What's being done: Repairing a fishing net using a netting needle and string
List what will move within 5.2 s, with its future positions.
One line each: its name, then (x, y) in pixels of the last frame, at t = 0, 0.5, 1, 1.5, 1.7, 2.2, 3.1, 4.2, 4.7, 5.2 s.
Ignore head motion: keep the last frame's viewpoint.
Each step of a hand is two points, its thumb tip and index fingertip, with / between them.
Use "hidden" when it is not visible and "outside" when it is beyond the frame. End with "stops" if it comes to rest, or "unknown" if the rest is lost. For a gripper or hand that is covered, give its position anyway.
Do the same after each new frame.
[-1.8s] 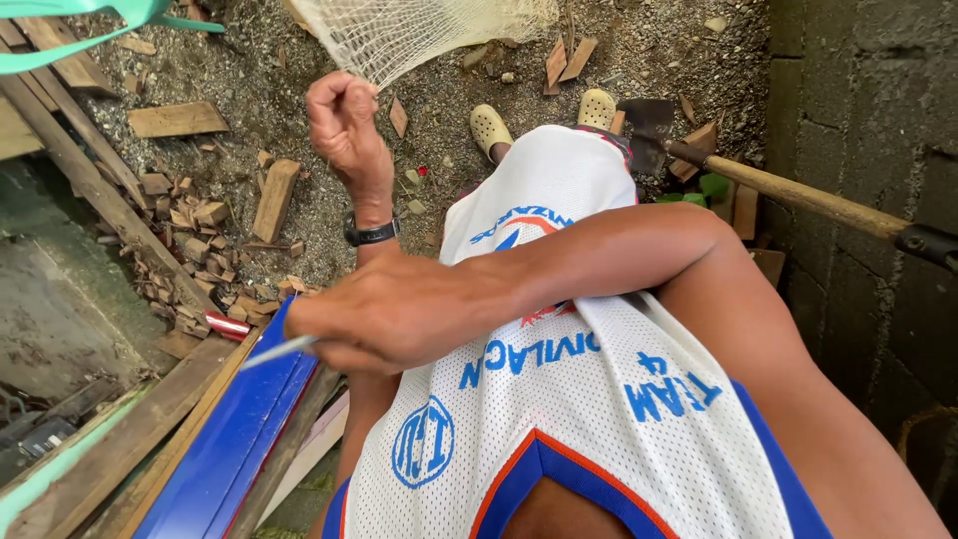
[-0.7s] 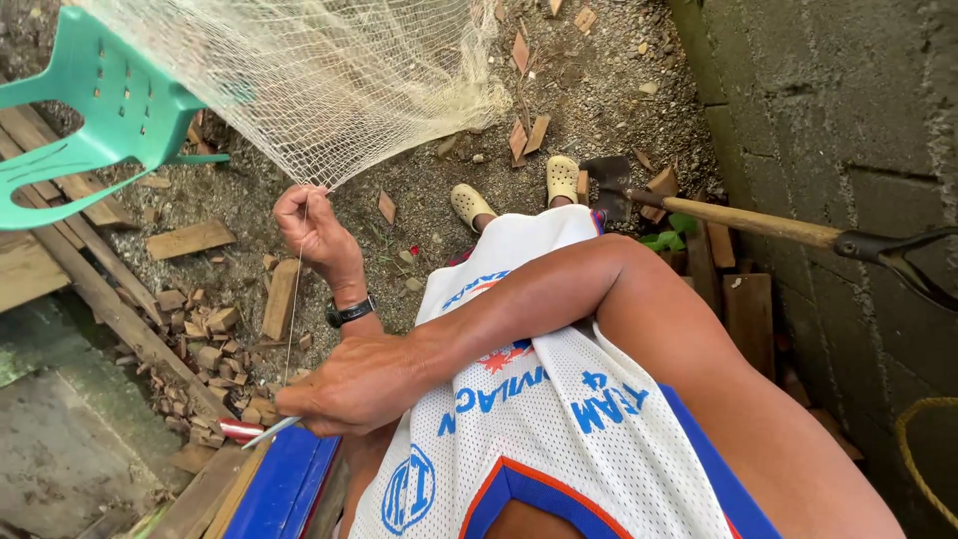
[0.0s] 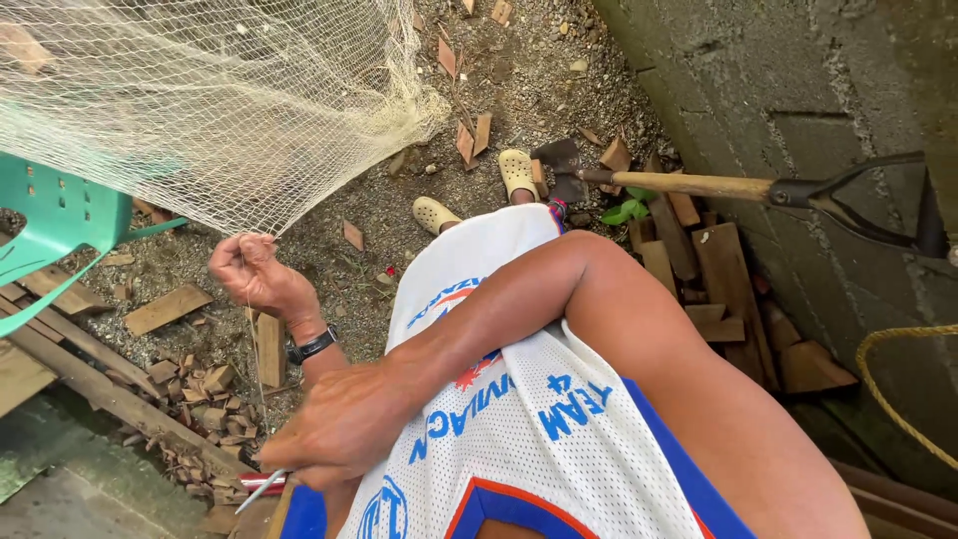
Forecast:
white fishing net: (239, 105) (226, 87) (192, 80) (164, 63) (192, 54) (140, 43) (138, 38) (266, 16) (278, 93) (260, 160)
gray netting needle with string: (266, 487) (343, 337) (489, 139) (312, 413) (311, 412) (365, 257) (410, 213) hidden hidden hidden
left hand: (242, 241)/(244, 241) (281, 218)/(282, 220) (356, 164)/(364, 166) (265, 194)/(264, 194) (235, 213)/(240, 210) (182, 259)/(185, 256) (199, 262)/(204, 262) (236, 212)/(245, 220) (261, 202)/(260, 203) (241, 236)/(249, 230)
right hand: (297, 480)/(301, 459) (338, 342)/(324, 361) (475, 125)/(471, 125) (326, 425)/(328, 411) (325, 420)/(323, 401) (378, 265)/(345, 262) (434, 249)/(418, 245) unknown

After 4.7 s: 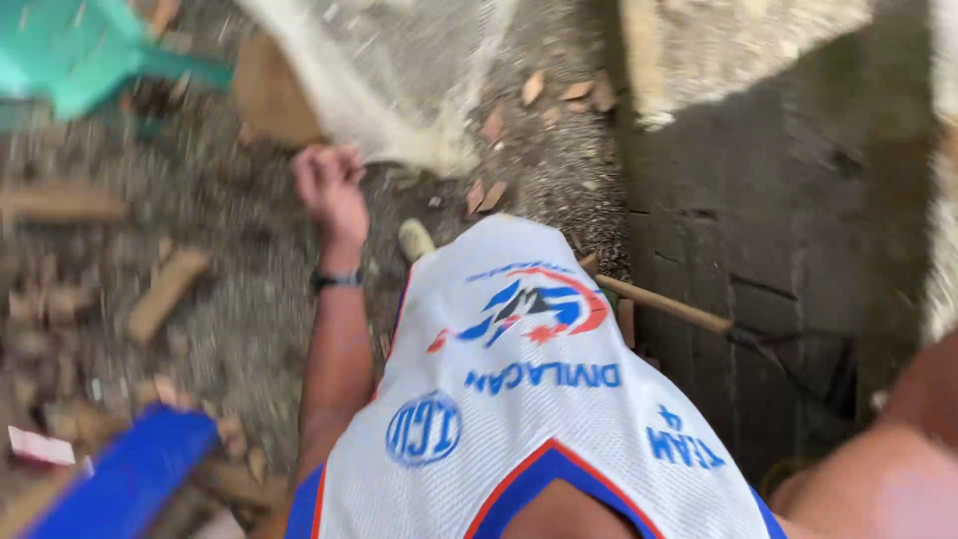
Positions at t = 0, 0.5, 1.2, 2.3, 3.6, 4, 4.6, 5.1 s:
white fishing net: (397, 75) (357, 117) (357, 148) (352, 159) (349, 161) (350, 161) (351, 164) (362, 162)
metal-bladed knife: hidden hidden (439, 205) (350, 211) (328, 191) (323, 190) (320, 204) (333, 203)
left hand: (326, 154)/(322, 156) (295, 174)/(305, 172) (276, 173)/(283, 171) (279, 191)/(279, 183) (278, 191)/(285, 186) (283, 190)/(288, 182) (275, 194)/(285, 192) (297, 189)/(304, 186)

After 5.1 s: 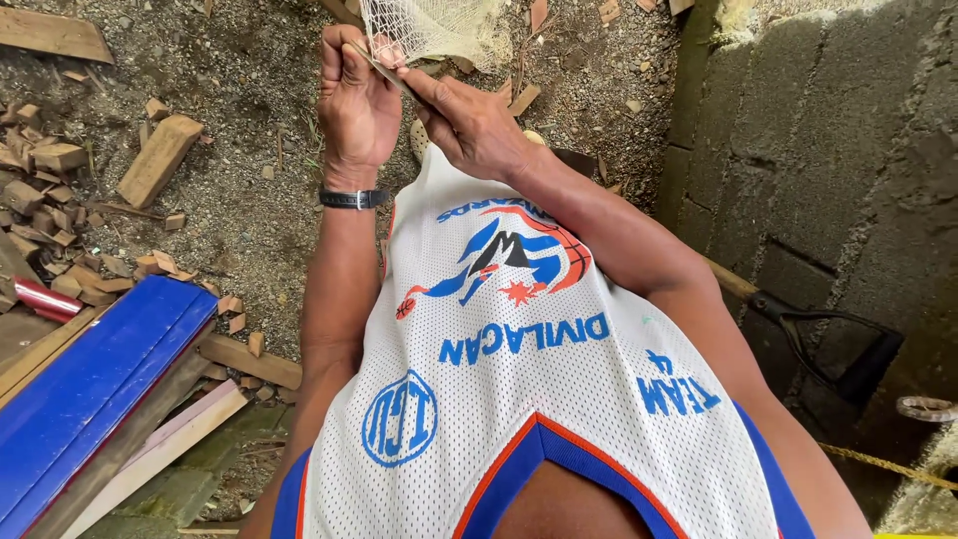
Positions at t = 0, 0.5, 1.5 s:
metal-bladed knife: (389, 78) (395, 149) hidden
left hand: (350, 48)/(359, 47) (368, 59)/(374, 63) (303, 53)/(305, 49)
right hand: (429, 110)/(405, 70) (431, 158)/(405, 131) (659, 111)/(645, 61)

